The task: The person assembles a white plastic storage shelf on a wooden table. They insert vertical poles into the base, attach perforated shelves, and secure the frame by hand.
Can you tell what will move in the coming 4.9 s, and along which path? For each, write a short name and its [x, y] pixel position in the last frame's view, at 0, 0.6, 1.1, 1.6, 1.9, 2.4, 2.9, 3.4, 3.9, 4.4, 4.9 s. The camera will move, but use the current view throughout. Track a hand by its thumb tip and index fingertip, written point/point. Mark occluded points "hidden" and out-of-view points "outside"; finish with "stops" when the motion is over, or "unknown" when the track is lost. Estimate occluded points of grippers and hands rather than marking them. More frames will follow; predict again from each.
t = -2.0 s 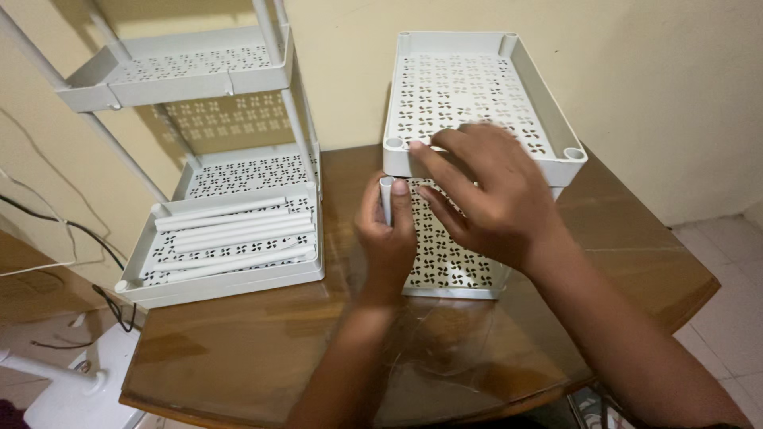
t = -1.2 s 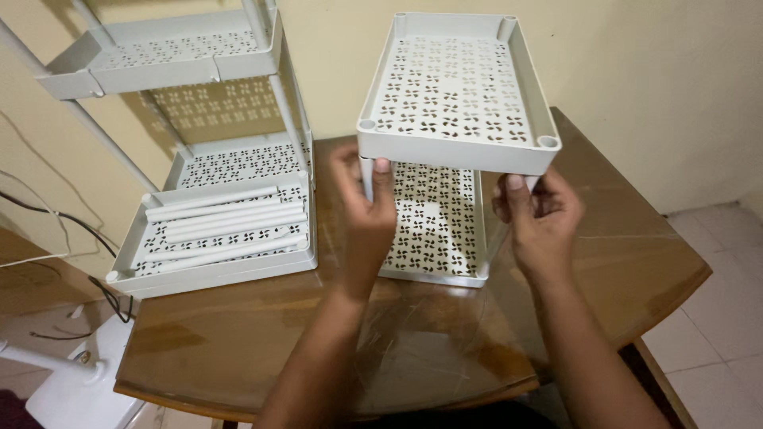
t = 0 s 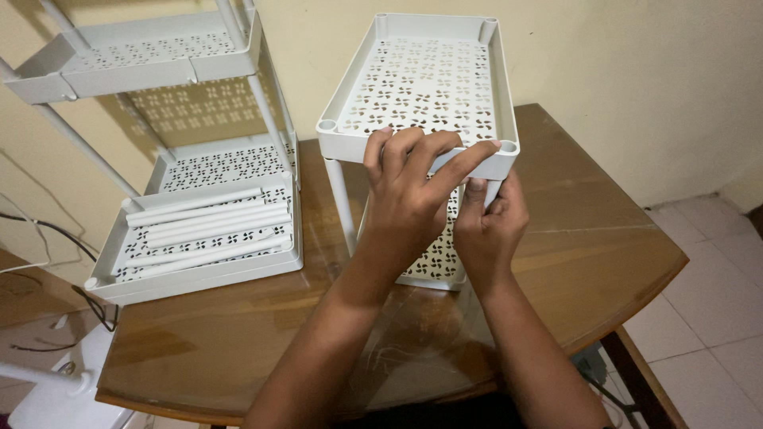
white perforated shelf tray: [423, 86] [411, 91] [432, 91] [456, 96] [446, 88] [427, 99] [428, 102] [429, 102] [433, 100] [436, 106] [443, 112]
white shelf base with four upright poles: [439, 238] [431, 246] [431, 231] [437, 228] [425, 221] [428, 232] [435, 234] [436, 236] [434, 236] [433, 238] [429, 246]
left hand: [465, 169]/[490, 146] [475, 164]/[491, 136] [425, 175]/[397, 164] [394, 162]/[367, 144] [331, 138]/[341, 113] [483, 171]/[478, 126] [490, 166]/[477, 135] [489, 164]/[478, 135] [483, 163]/[470, 135] [491, 174]/[474, 146] [475, 179]/[453, 153]
right hand: [475, 175]/[477, 154] [495, 169]/[473, 169] [536, 159]/[545, 145] [574, 111]/[587, 99] [566, 138]/[568, 135] [538, 170]/[543, 160] [537, 171]/[544, 163] [539, 170]/[544, 164] [550, 174]/[532, 174] [552, 182]/[535, 188] [573, 194]/[516, 208]

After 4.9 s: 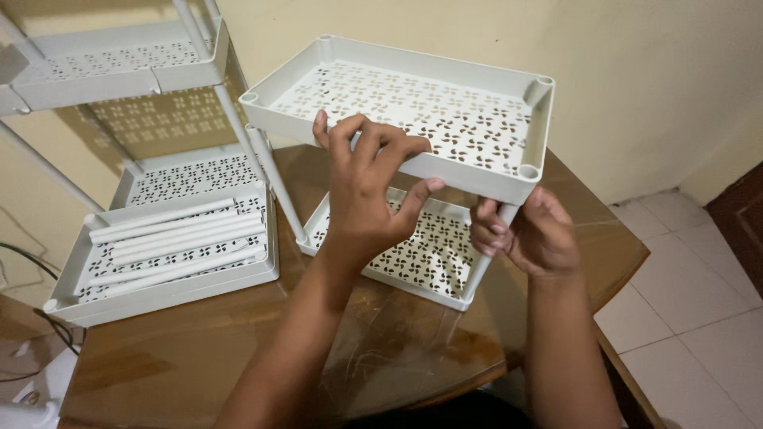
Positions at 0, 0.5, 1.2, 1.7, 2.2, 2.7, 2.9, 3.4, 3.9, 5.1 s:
white perforated shelf tray: [411, 114] [401, 106] [403, 101] [400, 106] [405, 102] [359, 103] [355, 104] [352, 109] [351, 100] [264, 139]
white shelf base with four upright poles: [403, 248] [381, 236] [373, 235] [401, 247] [385, 236] [378, 251] [380, 251] [377, 259] [384, 257] [417, 189]
left hand: [444, 181]/[424, 155] [457, 187]/[464, 167] [481, 176]/[468, 157] [416, 183]/[405, 176] [346, 155]/[370, 151] [404, 183]/[403, 163] [403, 175]/[408, 164] [399, 166]/[405, 155] [405, 184]/[408, 168] [322, 218]/[322, 217]
right hand: [540, 194]/[487, 209] [493, 197]/[459, 214] [495, 178]/[445, 178] [584, 157]/[582, 138] [520, 173]/[487, 185] [444, 182]/[411, 199] [448, 186]/[412, 199] [451, 174]/[430, 210] [484, 181]/[422, 187] [534, 91]/[524, 108]

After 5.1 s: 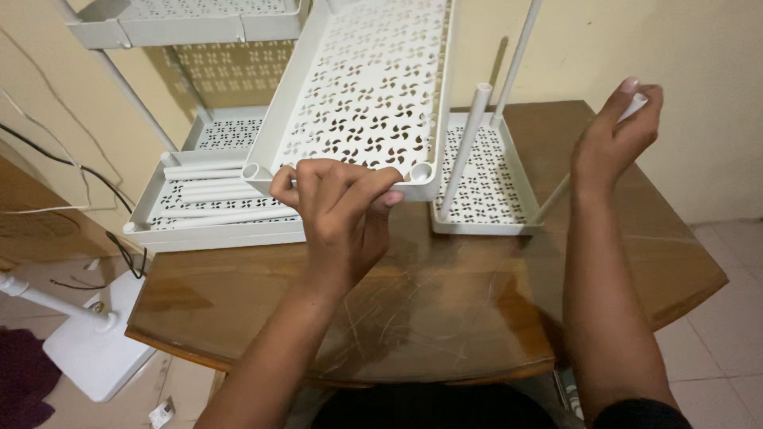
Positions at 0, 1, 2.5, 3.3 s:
white perforated shelf tray: [364, 89] [376, 140] [366, 159] [371, 164]
left hand: [398, 182]/[398, 181] [428, 183]/[427, 175] [419, 211]/[429, 186] [460, 253]/[460, 233]
right hand: [634, 81]/[616, 98] [448, 199]/[453, 193] [444, 207]/[457, 220] [458, 186]/[460, 224]

